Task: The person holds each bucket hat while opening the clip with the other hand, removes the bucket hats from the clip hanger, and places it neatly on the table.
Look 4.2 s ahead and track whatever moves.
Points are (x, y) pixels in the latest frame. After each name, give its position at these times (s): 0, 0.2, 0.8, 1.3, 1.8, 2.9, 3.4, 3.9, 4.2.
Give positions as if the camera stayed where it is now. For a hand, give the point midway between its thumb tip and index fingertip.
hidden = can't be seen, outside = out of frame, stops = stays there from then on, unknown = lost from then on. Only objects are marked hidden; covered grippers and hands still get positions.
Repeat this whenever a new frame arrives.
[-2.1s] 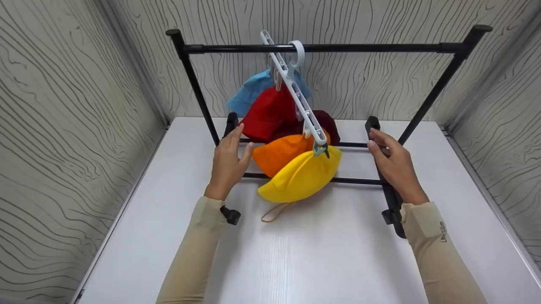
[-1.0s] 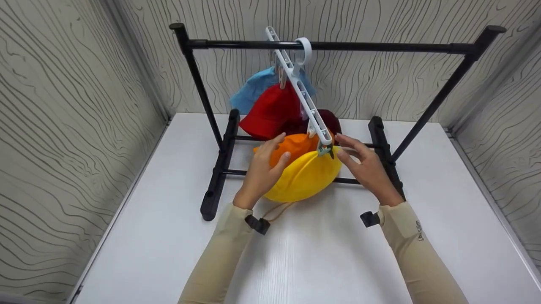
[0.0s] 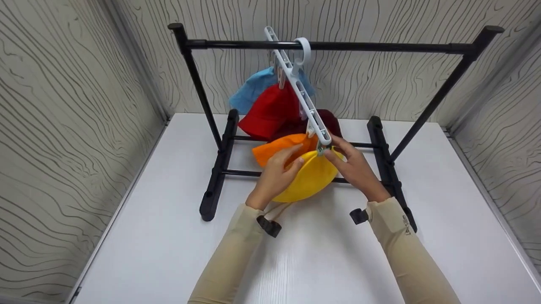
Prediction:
right hand: (331, 151) (331, 151) (326, 153) (322, 155) stops

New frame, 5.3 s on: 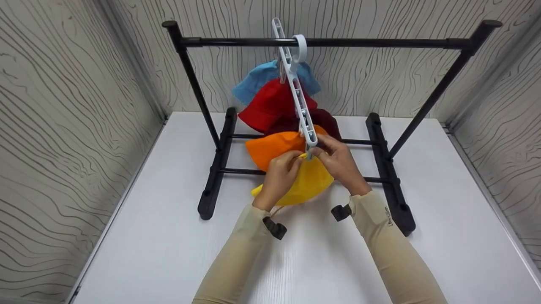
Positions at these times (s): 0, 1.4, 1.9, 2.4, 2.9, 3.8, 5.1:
yellow bucket hat: (302, 181) (302, 182) (302, 187) (302, 188) (301, 188) (298, 190) (287, 195)
left hand: (311, 165) (312, 167) (312, 173) (312, 176) (311, 175) (306, 177) (293, 180)
right hand: (316, 149) (317, 148) (318, 148) (321, 147) (319, 151) (326, 151) (334, 155)

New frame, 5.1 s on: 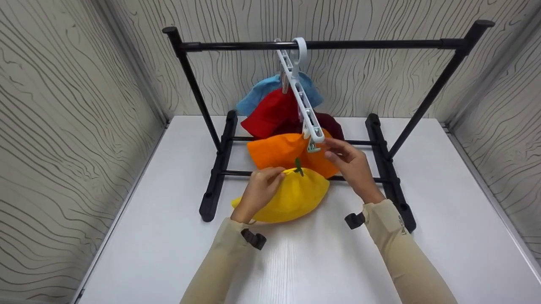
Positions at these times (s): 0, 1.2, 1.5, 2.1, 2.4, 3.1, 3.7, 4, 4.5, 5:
yellow bucket hat: (287, 196) (266, 195) (258, 196) (243, 195) (237, 194) (221, 191) (209, 187) (204, 185) (200, 186) (193, 186)
left hand: (293, 181) (267, 180) (261, 179) (245, 176) (238, 174) (217, 171) (201, 169) (194, 169) (180, 170) (168, 174)
right hand: (333, 155) (336, 162) (337, 163) (338, 164) (339, 165) (338, 166) stops

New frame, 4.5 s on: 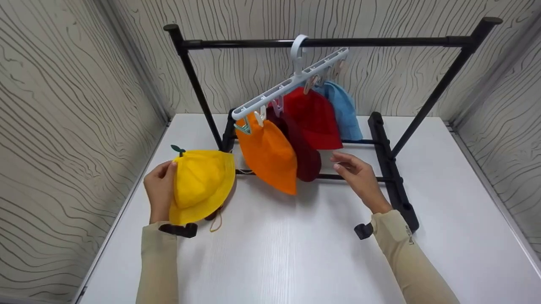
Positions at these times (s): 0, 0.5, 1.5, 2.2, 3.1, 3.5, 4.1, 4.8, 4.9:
yellow bucket hat: (201, 185) (196, 185) (187, 189) (187, 190) (186, 192) (187, 191) (192, 187) stops
left hand: (181, 169) (170, 173) (158, 182) (160, 190) (158, 199) (165, 201) (174, 196) stops

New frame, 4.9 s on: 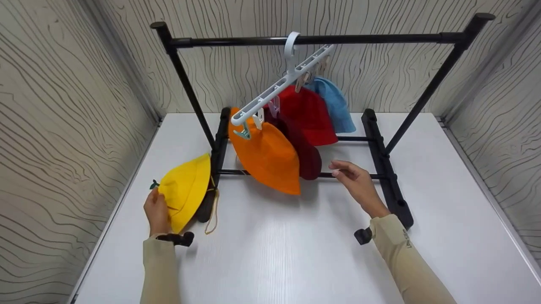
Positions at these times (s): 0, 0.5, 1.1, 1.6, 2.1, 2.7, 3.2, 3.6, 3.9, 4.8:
left hand: (165, 198) (165, 188) (178, 168) (194, 153) (211, 144) (225, 136) (237, 132) (245, 129) (248, 126) (257, 131)
right hand: (339, 175) (339, 176) (340, 174) (339, 172) (336, 167) (330, 159) (322, 156) (320, 154) (319, 153) (315, 150)

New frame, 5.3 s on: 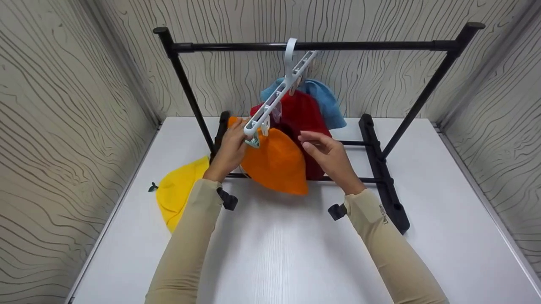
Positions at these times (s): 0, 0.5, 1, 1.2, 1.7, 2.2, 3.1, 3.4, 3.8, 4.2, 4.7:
orange bucket hat: (276, 160) (282, 162) (287, 161) (289, 161) (291, 163) stops
left hand: (259, 137) (269, 139) (275, 144) (277, 147) (281, 150) (283, 154) (285, 157) stops
right hand: (310, 147) (308, 140) (305, 136) (304, 135) (303, 135) stops

